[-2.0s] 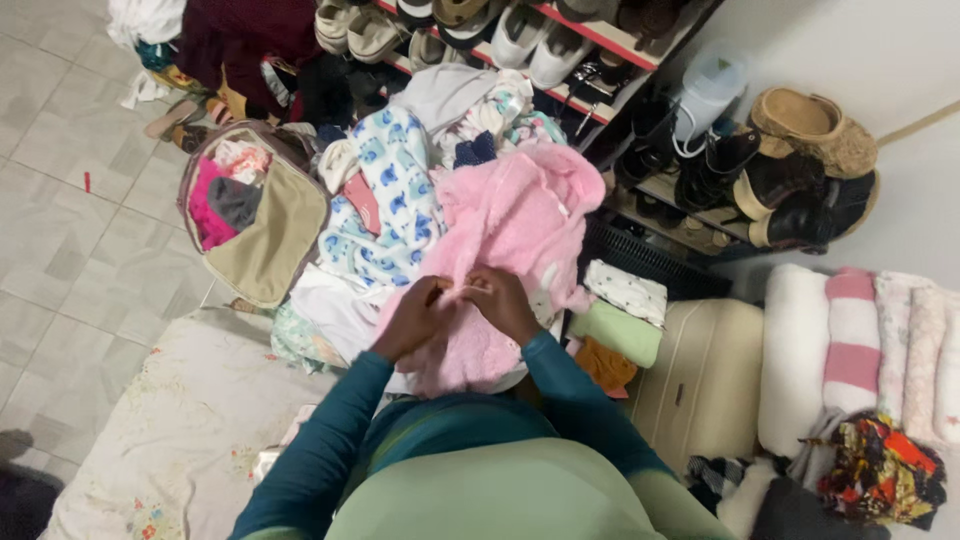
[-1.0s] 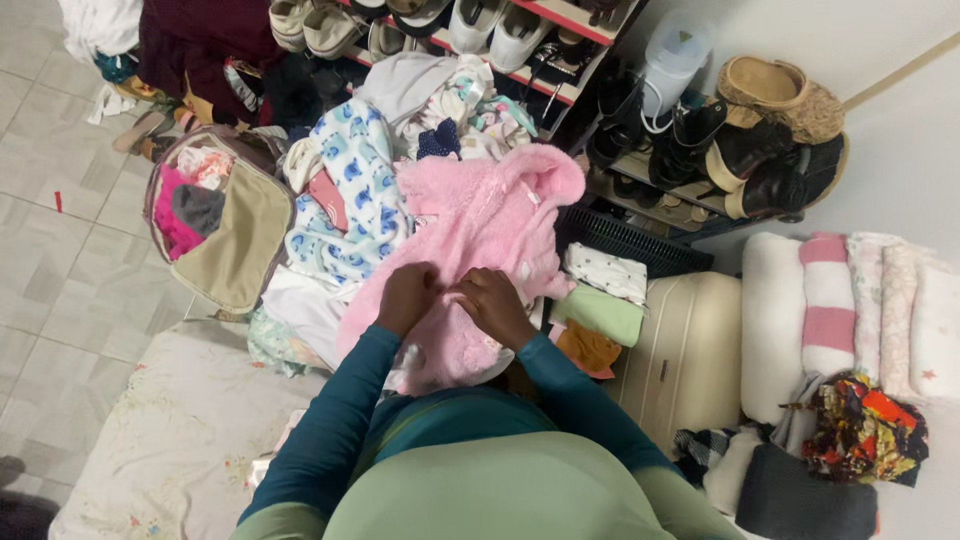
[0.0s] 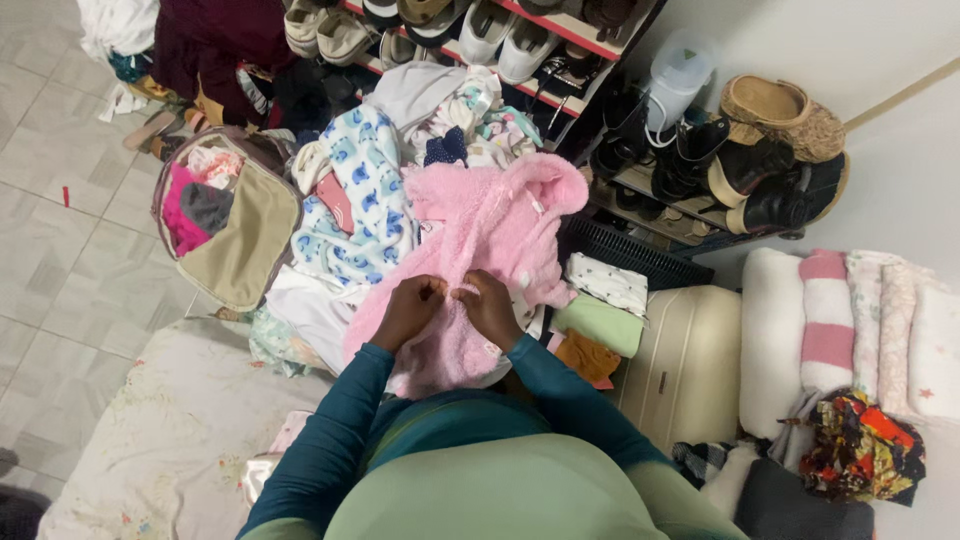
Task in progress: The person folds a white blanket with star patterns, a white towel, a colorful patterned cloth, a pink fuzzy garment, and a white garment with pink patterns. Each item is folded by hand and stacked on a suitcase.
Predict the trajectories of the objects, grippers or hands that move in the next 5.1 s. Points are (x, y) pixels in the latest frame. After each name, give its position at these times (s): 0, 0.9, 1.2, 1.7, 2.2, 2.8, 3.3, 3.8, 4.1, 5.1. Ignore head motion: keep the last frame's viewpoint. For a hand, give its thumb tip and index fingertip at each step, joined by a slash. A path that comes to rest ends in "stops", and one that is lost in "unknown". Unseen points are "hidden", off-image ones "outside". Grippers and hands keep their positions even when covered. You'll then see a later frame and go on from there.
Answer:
pink fuzzy hooded baby garment: (468, 266) (466, 269) (464, 273) (462, 273) (466, 272) (470, 270) (466, 269) (473, 271) (483, 274) (484, 281)
left hand: (441, 293)/(442, 290) (481, 268)/(479, 254) (480, 272)/(482, 259) (473, 277)/(479, 272) (488, 257)/(490, 246) (494, 251)/(498, 242) (495, 254)/(500, 247) (521, 244)/(512, 226) (523, 229)/(516, 228) (535, 231)/(523, 229)
right hand: (451, 292)/(462, 283) (497, 271)/(495, 265) (494, 269)/(496, 263) (488, 275)/(493, 264) (520, 270)/(514, 264) (513, 252)/(514, 244) (509, 256)/(511, 248) (543, 257)/(540, 243) (549, 253)/(546, 243) (542, 236)/(543, 233)

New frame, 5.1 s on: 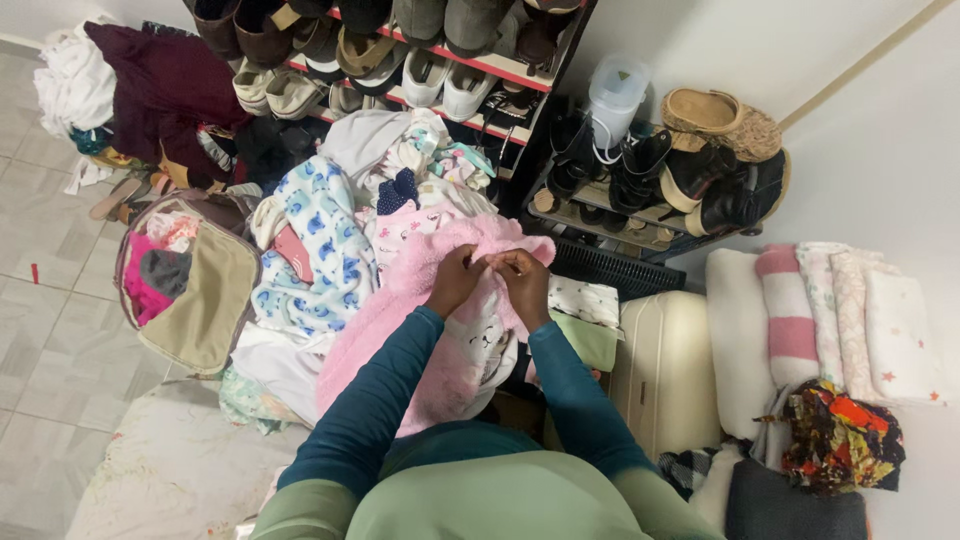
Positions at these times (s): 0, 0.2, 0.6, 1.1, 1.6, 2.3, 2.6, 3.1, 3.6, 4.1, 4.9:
pink fuzzy hooded baby garment: (442, 312) (442, 311) (443, 311) (441, 313) (440, 319) (434, 317) (433, 305) (466, 315) (638, 274) (800, 225) (653, 309)
left hand: (488, 258)/(477, 256) (483, 256)/(478, 262) (479, 262)/(481, 269) (483, 262)/(484, 263) (481, 276)/(486, 269) (392, 239)/(380, 229) (336, 209)/(329, 195) (487, 246)/(478, 213) (592, 251)/(548, 205) (776, 267)/(753, 214) (650, 281)/(666, 223)
right hand: (494, 262)/(495, 260) (493, 265)/(495, 261) (494, 262)/(494, 259) (491, 266)/(495, 271) (495, 275)/(495, 278) (487, 279)/(500, 290) (518, 271)/(532, 256) (589, 280)/(579, 262) (698, 300)/(688, 235) (727, 288)/(763, 192) (665, 272)/(718, 223)

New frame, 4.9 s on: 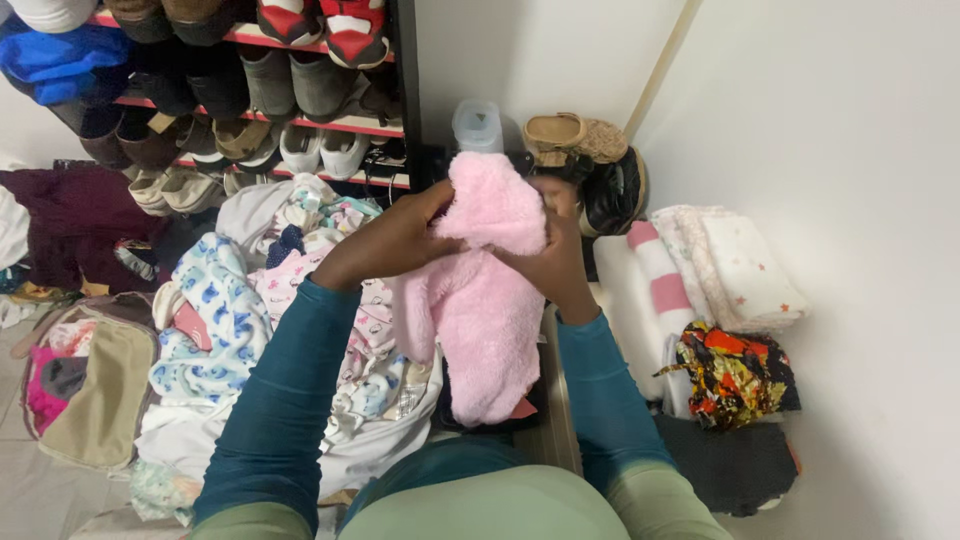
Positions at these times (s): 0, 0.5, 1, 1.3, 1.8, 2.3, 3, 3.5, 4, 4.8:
pink fuzzy hooded baby garment: (483, 278) (469, 260) (491, 295) (497, 290) (471, 205) (349, 390) (352, 406) (343, 336) (355, 335) (705, 417)
left hand: (467, 251)/(471, 202) (453, 251)/(466, 214) (437, 228)/(438, 191) (465, 270)/(457, 233) (379, 211)/(386, 211) (311, 321)/(297, 307) (337, 343)/(333, 326) (287, 382)/(313, 372) (337, 333)/(319, 330) (552, 374)/(559, 409)
right hand: (489, 245)/(513, 194) (506, 275)/(515, 211) (537, 233)/(509, 218) (551, 206)/(517, 192) (483, 209)/(476, 179) (364, 434)/(344, 407) (352, 472)/(335, 450) (352, 340)/(352, 324) (364, 353)/(367, 339) (677, 462)/(692, 449)

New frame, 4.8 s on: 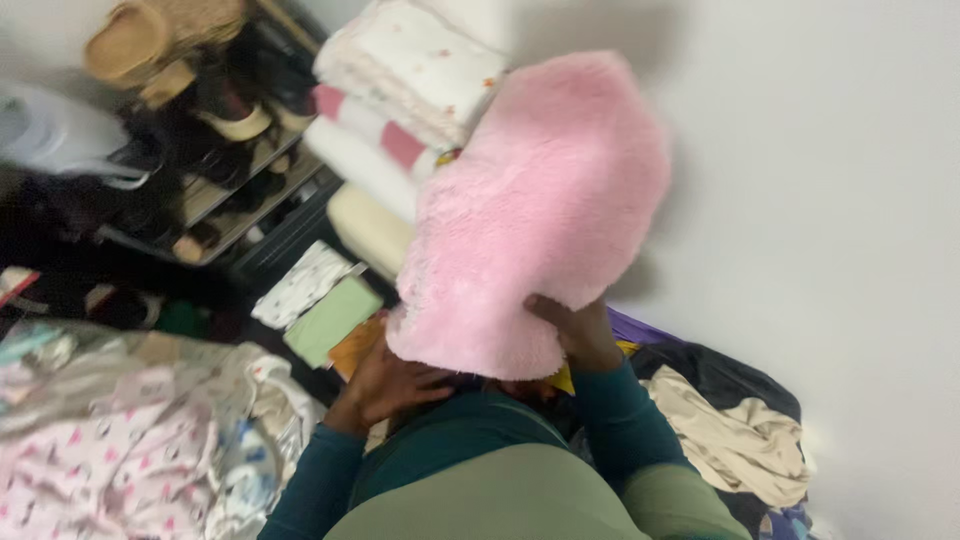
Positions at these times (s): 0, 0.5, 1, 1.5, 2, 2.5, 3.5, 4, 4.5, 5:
pink fuzzy hooded baby garment: (525, 218) (589, 194) (565, 219) (561, 209) (558, 214) (564, 215) (565, 250) stops
pale onesie with pink patterns: (105, 472) (105, 472) (105, 472) (105, 472) (105, 472) (105, 472) (105, 472) (105, 472) (225, 430) (235, 485)
left hand: (386, 316)/(429, 321) (507, 212)/(544, 215) (504, 258)/(494, 250) (520, 160)/(527, 131) (503, 153)/(529, 133) (518, 180)/(518, 136) (502, 217)/(488, 180) (357, 377)/(339, 353) outside outside
right hand: (530, 293)/(537, 256) (593, 223)/(595, 207) (584, 218)/(623, 189) (527, 206)/(551, 165) (535, 211)/(542, 167) (538, 203)/(559, 168) (504, 206)/(515, 160) (391, 327)/(381, 276) (154, 466)/(153, 422) outside/(136, 520)

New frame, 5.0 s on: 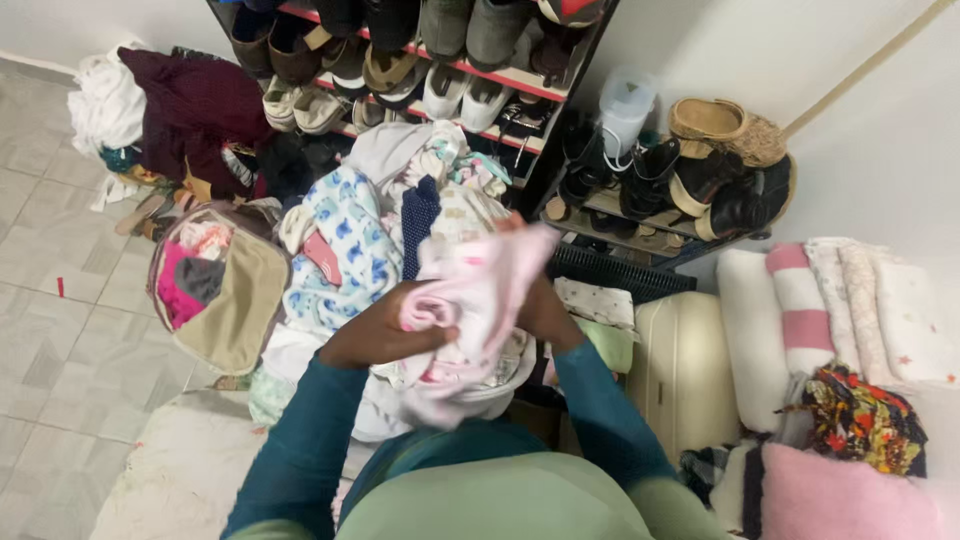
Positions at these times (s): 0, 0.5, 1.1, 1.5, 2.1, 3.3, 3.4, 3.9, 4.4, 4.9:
pale onesie with pink patterns: (468, 315) (593, 348) (417, 266) (412, 264) (457, 275) (472, 273) (470, 273) (454, 281) (446, 284) (417, 270)
left hand: (449, 335)/(461, 307) (431, 354)/(445, 328) (415, 298)/(397, 288) (435, 345)/(420, 349) (437, 354)/(426, 353) (547, 345)/(544, 340) (543, 345)/(545, 341) (541, 343)/(540, 345) (525, 342)/(524, 332) (503, 333)/(507, 327)
right hand: (501, 295)/(509, 276) (609, 316)/(597, 287) (487, 291)/(499, 269) (513, 340)/(513, 334) (583, 350)/(563, 339) (558, 346)/(556, 340) (557, 345)/(555, 338) (552, 348)/(555, 342) (548, 345)/(543, 339) (513, 321)/(508, 307)

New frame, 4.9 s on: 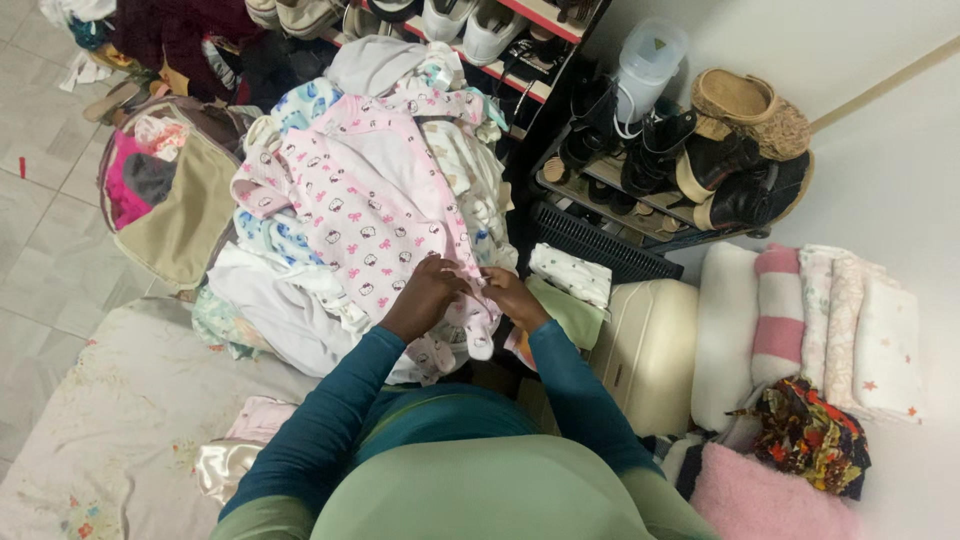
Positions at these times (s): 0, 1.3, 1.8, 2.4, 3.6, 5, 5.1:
pale onesie with pink patterns: (372, 213) (366, 210) (356, 207) stops
left hand: (461, 299)/(466, 294) (426, 265)/(439, 257) (422, 257)/(424, 250) (426, 254)/(426, 245) (431, 257)/(433, 248) (436, 248)/(433, 239) (437, 247)/(434, 238)
right hand: (478, 288)/(477, 273) (453, 280)/(454, 274) (442, 262)/(440, 258) (435, 258)/(439, 255) (447, 257)/(444, 252) stops

